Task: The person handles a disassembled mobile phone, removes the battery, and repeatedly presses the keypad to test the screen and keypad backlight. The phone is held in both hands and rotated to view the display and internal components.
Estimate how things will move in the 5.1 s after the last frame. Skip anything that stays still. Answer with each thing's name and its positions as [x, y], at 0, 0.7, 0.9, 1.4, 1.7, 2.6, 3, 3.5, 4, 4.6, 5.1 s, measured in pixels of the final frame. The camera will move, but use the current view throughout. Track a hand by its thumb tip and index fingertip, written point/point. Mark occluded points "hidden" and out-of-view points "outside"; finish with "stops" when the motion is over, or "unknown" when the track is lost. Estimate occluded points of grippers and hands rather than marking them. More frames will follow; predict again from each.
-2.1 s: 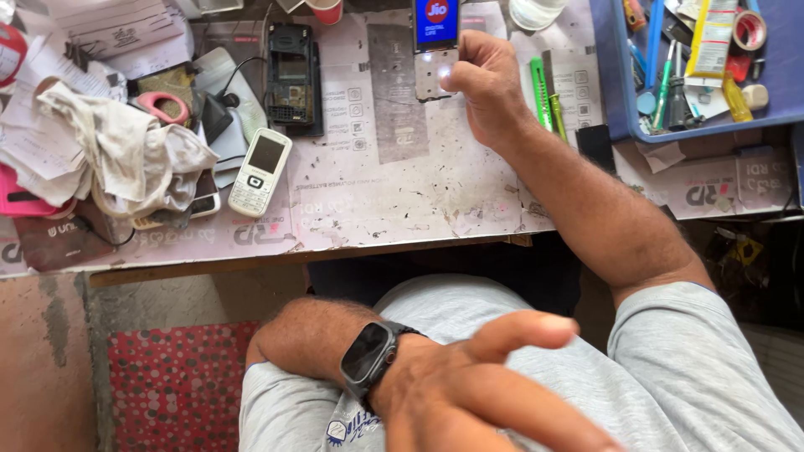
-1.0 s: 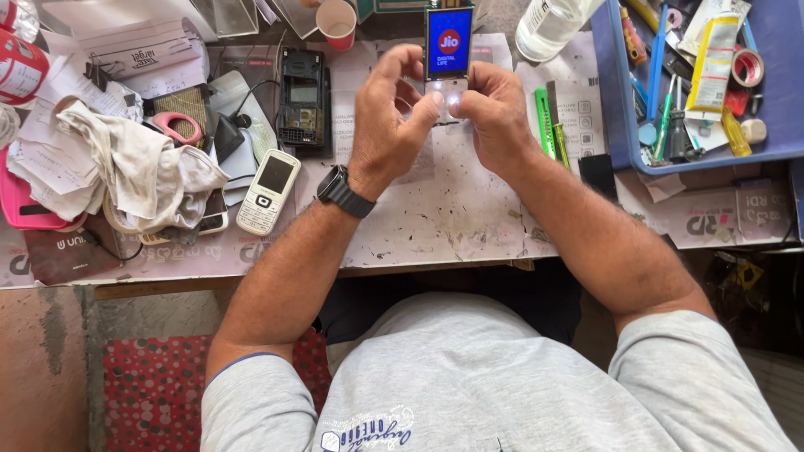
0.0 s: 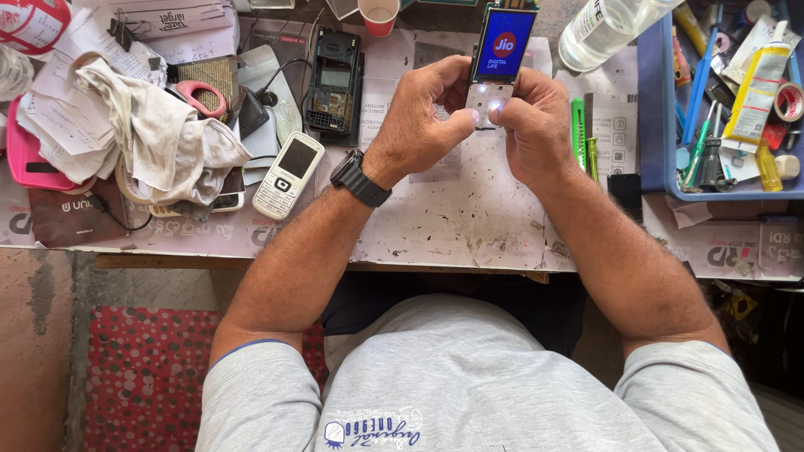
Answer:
disassembled phone board with screen: [499, 65] [488, 82] [485, 80] [481, 88] [478, 88] [464, 70] [468, 65] [470, 67] [473, 69] [477, 73] [480, 75]
left hand: [468, 116]/[487, 79] [460, 121]/[485, 79] [456, 117]/[479, 77] [465, 118]/[476, 84] [464, 116]/[473, 85] [451, 101]/[440, 49] [451, 104]/[440, 44] [452, 105]/[441, 45] [453, 108]/[447, 50] [459, 111]/[448, 54] [460, 112]/[451, 57]
right hand: [497, 113]/[485, 92] [492, 120]/[482, 104] [489, 120]/[481, 107] [487, 123]/[481, 113] [483, 124]/[479, 116] [498, 103]/[499, 72] [534, 75]/[525, 57] [537, 70]/[523, 64] [536, 68]/[520, 67] [535, 69]/[515, 69] [530, 71]/[510, 73]

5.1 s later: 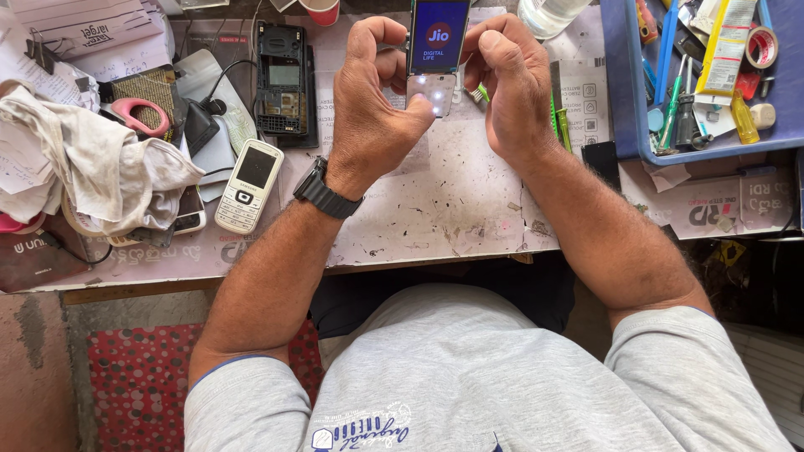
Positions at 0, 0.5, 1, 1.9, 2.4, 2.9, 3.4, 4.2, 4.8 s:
disassembled phone board with screen: [437, 51] [436, 54] [438, 52] [453, 64] [451, 64] [433, 53] stops
left hand: [422, 94]/[403, 34] [420, 93]/[404, 33] [422, 92]/[405, 35] [436, 109]/[425, 53] [436, 106]/[424, 53] [420, 94]/[405, 42] [417, 93]/[402, 42] stops
right hand: [490, 41]/[470, 45] [490, 42]/[472, 46] [518, 26]/[471, 42] [581, 31]/[458, 17] [572, 25]/[452, 24] [491, 19]/[445, 46] [469, 42]/[442, 53] [471, 44]/[443, 53] [474, 35]/[443, 55]

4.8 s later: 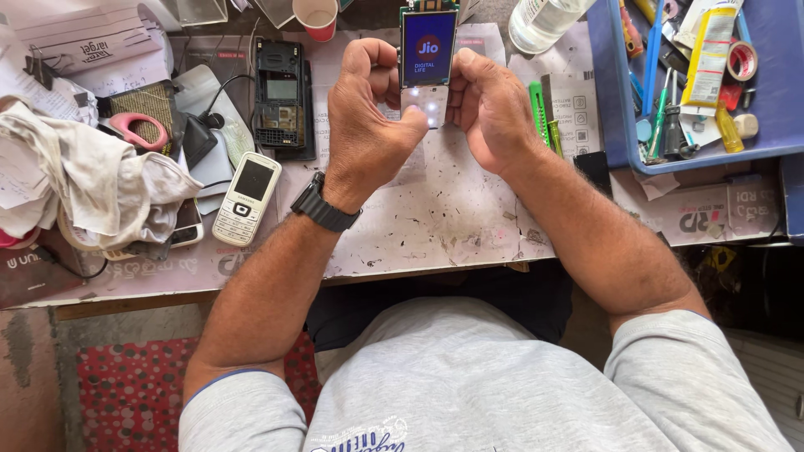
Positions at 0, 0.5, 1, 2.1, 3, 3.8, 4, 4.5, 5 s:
disassembled phone board with screen: [427, 65] [431, 70] [417, 89] [394, 60] [410, 41] [402, 92] [403, 94] hidden hidden
left hand: [415, 104]/[397, 59] [417, 106]/[400, 63] [405, 115]/[391, 76] [387, 103]/[368, 55] [403, 85]/[378, 36] [395, 102]/[394, 97] [395, 102]/[391, 104] [399, 99]/[394, 125] [432, 71]/[425, 104]
right hand: [469, 53]/[439, 72] [476, 50]/[446, 73] [460, 58]/[427, 81] [450, 58]/[412, 83] [478, 54]/[416, 80] [463, 75]/[431, 79] [432, 97]/[416, 91] unknown

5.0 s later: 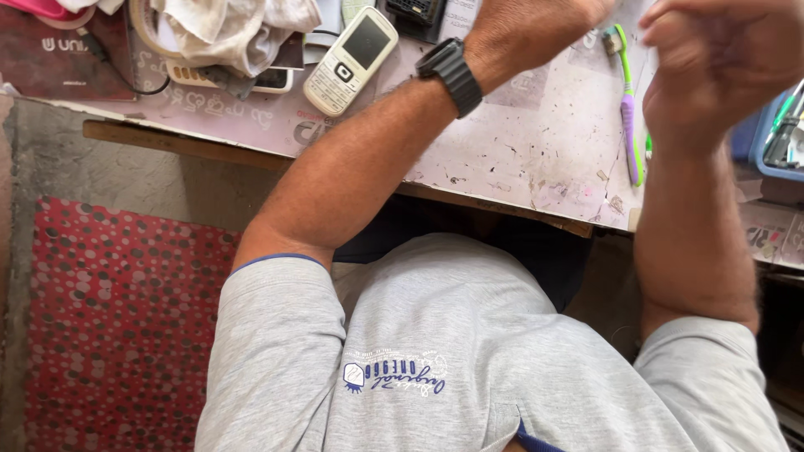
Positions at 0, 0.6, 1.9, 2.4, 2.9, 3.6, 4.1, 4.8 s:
disassembled phone board with screen: hidden outside [600, 13] [598, 36] outside outside outside outside
left hand: outside/[602, 15] outside [603, 12]/[590, 22] [582, 18]/[580, 25] outside outside outside [602, 4]/outside
right hand: [662, 7]/outside [333, 103]/[310, 85] [374, 101]/[378, 80] [367, 96]/[370, 79] outside outside [621, 11]/outside [616, 14]/outside

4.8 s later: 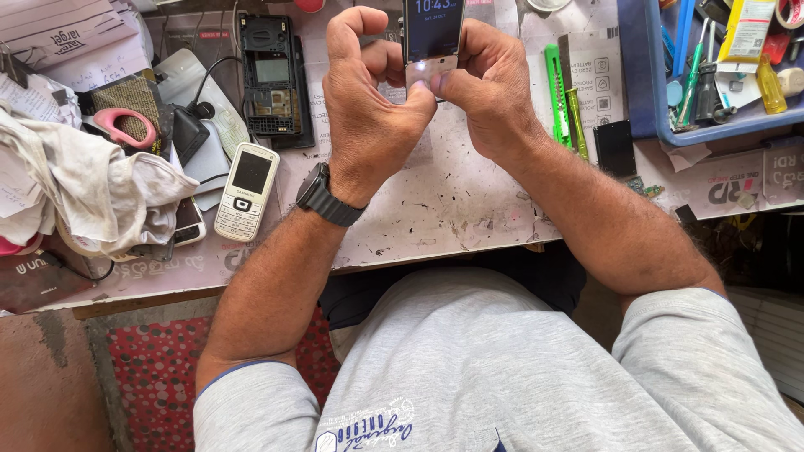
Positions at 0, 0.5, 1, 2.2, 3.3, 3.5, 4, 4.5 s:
disassembled phone board with screen: [432, 38] [432, 34] [437, 33] [439, 36] [437, 36] [433, 29] [420, 25] [423, 29]
left hand: [422, 79]/[383, 21] [422, 80]/[379, 18] [425, 80]/[383, 16] [428, 84]/[382, 20] [425, 80]/[378, 13] [423, 79]/[375, 12] [414, 73]/[366, 10] [414, 77]/[365, 11]
right hand: [437, 84]/[431, 61] [438, 82]/[428, 58] [438, 80]/[424, 59] [441, 78]/[429, 60] [446, 82]/[432, 55] [445, 80]/[432, 55] [460, 85]/[435, 59] [450, 79]/[437, 59]

